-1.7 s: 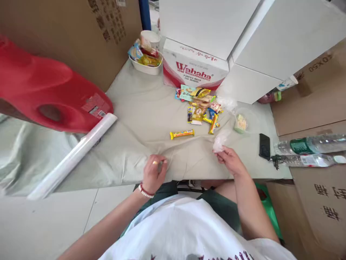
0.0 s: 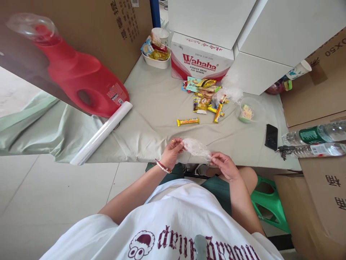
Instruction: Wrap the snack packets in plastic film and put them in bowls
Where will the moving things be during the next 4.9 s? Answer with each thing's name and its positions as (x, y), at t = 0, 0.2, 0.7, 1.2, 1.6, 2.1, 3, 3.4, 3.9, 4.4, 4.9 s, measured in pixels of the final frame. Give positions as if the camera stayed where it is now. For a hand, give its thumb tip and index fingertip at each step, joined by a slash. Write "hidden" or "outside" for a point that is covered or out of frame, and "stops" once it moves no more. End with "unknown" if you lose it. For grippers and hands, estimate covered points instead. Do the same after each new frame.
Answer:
clear plastic film sheet: (196, 148) (200, 153) (201, 154) (206, 152) (205, 153) (205, 148) (198, 155) (196, 147) (201, 142) (197, 143) (197, 143)
left hand: (186, 142)/(182, 143) (189, 144)/(186, 144) (181, 141)/(177, 142) (200, 150)/(196, 149) (200, 144)/(199, 147) (187, 142)/(183, 143) (200, 139)/(193, 144) (177, 131)/(178, 141) (190, 142)/(193, 137) (188, 146)/(186, 132) (189, 148)/(184, 129)
right hand: (214, 158)/(214, 158) (219, 149)/(216, 146) (212, 150)/(212, 153) (218, 151)/(218, 156) (217, 156)/(215, 156) (209, 151)/(210, 152) (199, 145)/(201, 141) (218, 135)/(218, 139) (219, 135)/(217, 138) (221, 118)/(220, 123) (205, 115)/(210, 115)

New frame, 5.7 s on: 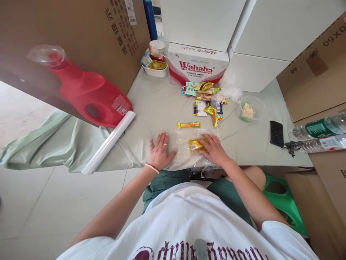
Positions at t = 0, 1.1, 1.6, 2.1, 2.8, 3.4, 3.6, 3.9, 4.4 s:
clear plastic film sheet: (196, 153) (197, 139) (190, 142) (191, 140) (192, 138) (253, 104) (248, 108) stops
yellow snack packet: (196, 144) (196, 144) (193, 142) (192, 141) (192, 139) (253, 105) (248, 109) stops
clear plastic film sheet: hidden hidden hidden hidden (232, 101) (232, 101) (232, 101) (229, 100) (223, 122)
left hand: (176, 150)/(172, 135) (182, 138)/(179, 128) (184, 135)/(182, 129) (200, 145)/(202, 143) (196, 154)/(201, 146) (167, 155)/(173, 149) (166, 155)/(173, 148) (166, 155)/(172, 148) (168, 152)/(169, 148)
right hand: (201, 151)/(198, 140) (200, 133)/(200, 124) (198, 146)/(191, 144) (201, 154)/(195, 153) (198, 136)/(196, 137) (262, 103)/(265, 96) (256, 97)/(255, 101) (234, 102)/(231, 100) (230, 121)/(231, 122)

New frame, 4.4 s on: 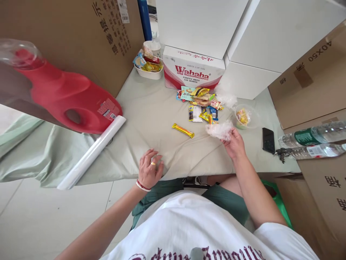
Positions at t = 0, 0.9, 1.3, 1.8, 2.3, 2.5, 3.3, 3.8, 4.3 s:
clear plastic film sheet: (220, 131) (194, 157) (195, 159) (197, 156) (176, 155) (175, 155) (187, 159) (195, 159) (195, 159)
left hand: (162, 162)/(163, 157) (194, 157)/(188, 156) (176, 155)/(177, 154) (186, 154)/(185, 157) (148, 149)/(147, 155) (154, 159)/(154, 151) (177, 168)/(174, 143) (160, 123)/(161, 120) unknown
right hand: (226, 130)/(227, 131) (196, 162)/(200, 154) (215, 161)/(214, 157) (220, 156)/(217, 156) (202, 154)/(203, 152) (200, 154)/(201, 154) (206, 179)/(201, 183) (182, 168)/(174, 161) (181, 165)/(173, 162)

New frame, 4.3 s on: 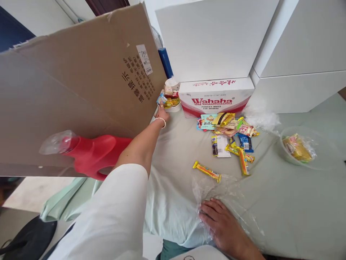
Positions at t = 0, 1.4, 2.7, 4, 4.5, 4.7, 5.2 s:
clear plastic film sheet: (227, 204) (227, 204) (227, 204) (221, 193) (219, 193) (216, 194) (227, 205)
long yellow snack bar: (207, 171) (207, 171) (219, 197) (224, 212) (229, 211) (225, 214) (218, 213)
long yellow snack bar: (243, 162) (245, 161) (218, 185) (223, 199) (225, 197) (217, 195) (224, 205)
right hand: (208, 223)/(198, 218) (243, 177)/(239, 174) (227, 199)/(226, 190) (254, 195)/(250, 187) (222, 188)/(218, 186) (223, 208)/(217, 201) (224, 222)/(213, 215)

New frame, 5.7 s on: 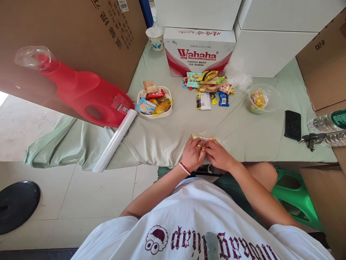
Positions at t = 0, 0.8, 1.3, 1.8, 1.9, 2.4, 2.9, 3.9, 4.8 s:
clear plastic film sheet: (204, 141) (198, 136) (211, 125) (257, 98) (257, 98) (253, 96) (255, 97) (260, 98) (260, 98)
long yellow snack bar: (203, 141) (198, 137) (211, 125) (255, 100) (255, 99) hidden hidden (258, 99) (258, 99)
long yellow snack bar: (203, 138) (198, 135) (212, 123) (260, 98) (261, 96) hidden hidden (264, 97) (264, 97)
clear plastic film sheet: hidden hidden (240, 78) (240, 78) (240, 78) (240, 78) (235, 70) (214, 143) (201, 146)
left hand: (203, 148)/(206, 143) (193, 155)/(200, 152) (174, 148)/(178, 145) (174, 148)/(178, 145) (174, 148)/(177, 145) (174, 147)/(177, 145) (174, 148)/(177, 145) (212, 147)/(204, 128) (202, 148)/(197, 143)
right hand: (206, 151)/(200, 151) (191, 141)/(192, 141) (218, 127)/(214, 121) (263, 99)/(264, 99) (266, 100)/(266, 99) (254, 97)/(253, 96) (234, 65)/(238, 65) (220, 148)/(221, 147) (206, 147)/(209, 145)

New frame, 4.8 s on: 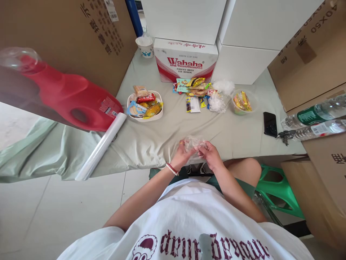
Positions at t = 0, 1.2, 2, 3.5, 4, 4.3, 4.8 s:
clear plastic film sheet: (192, 147) (193, 147) (194, 144) (197, 142) stops
crumpled clear plastic film: (217, 103) (217, 103) (217, 103) (217, 103) (219, 117) (217, 86) (222, 92)
left hand: (194, 147)/(189, 143) (187, 134)/(186, 132) (176, 138)/(176, 129) (178, 141)/(178, 128) (181, 144)/(180, 131) (182, 145)/(180, 131) (184, 148)/(180, 130)
right hand: (197, 146)/(200, 144) (208, 142)/(209, 145) (218, 134)/(220, 128) (192, 138)/(189, 132) (221, 117)/(218, 113) (209, 97)/(208, 93) (198, 82)/(197, 83)

